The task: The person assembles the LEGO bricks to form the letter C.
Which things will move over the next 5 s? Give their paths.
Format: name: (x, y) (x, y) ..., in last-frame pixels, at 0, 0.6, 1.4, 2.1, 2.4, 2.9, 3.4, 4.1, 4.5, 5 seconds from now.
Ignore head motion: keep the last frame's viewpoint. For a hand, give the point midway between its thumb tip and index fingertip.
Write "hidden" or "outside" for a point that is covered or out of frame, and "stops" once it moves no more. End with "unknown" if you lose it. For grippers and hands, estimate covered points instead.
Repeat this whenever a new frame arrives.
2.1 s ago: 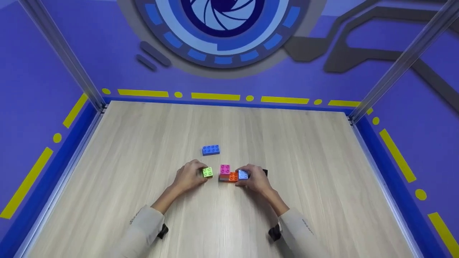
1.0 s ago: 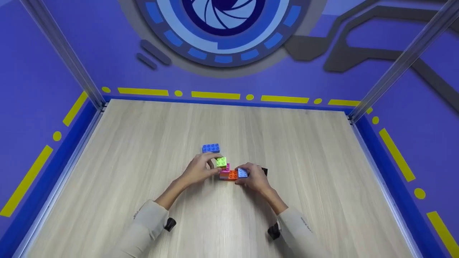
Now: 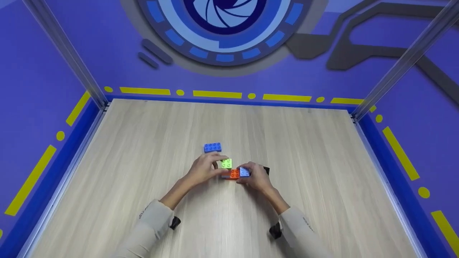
long blue LEGO brick: (212, 148) (212, 148) (212, 148) (212, 148) (212, 148) (212, 148) (212, 148) (214, 148) (228, 150) (243, 150)
left hand: (231, 167) (231, 168) (230, 168) (229, 173) (228, 176) stops
right hand: (240, 177) (240, 177) (239, 177) (239, 178) (237, 179) (251, 159) (230, 143) (216, 153) (229, 155) (243, 152)

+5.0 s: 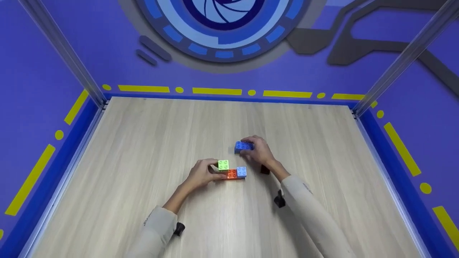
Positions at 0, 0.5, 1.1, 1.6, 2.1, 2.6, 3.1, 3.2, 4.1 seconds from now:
long blue LEGO brick: (244, 147) (249, 150) (242, 157) (234, 159) stops
right hand: (244, 149) (248, 153) (240, 160) (232, 163) (230, 166) (232, 166) (232, 166) (232, 166) (263, 161)

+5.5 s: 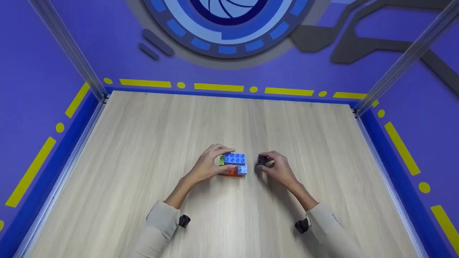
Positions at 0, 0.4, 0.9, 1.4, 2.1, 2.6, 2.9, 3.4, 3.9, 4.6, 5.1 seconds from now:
black square LEGO brick: (262, 160) (251, 159) stops
right hand: (261, 164) (251, 164) (248, 166) stops

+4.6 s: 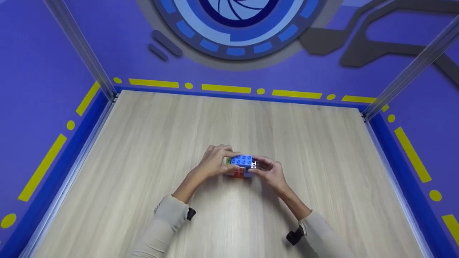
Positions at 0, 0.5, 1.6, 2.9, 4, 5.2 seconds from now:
long blue LEGO brick: (242, 161) (242, 160) (241, 160) (241, 160) (242, 157) (244, 149)
left hand: (243, 163) (242, 163) (244, 164) (159, 141) (234, 164) (235, 160)
right hand: (253, 167) (252, 166) (269, 164) (313, 160) (252, 176) (252, 175)

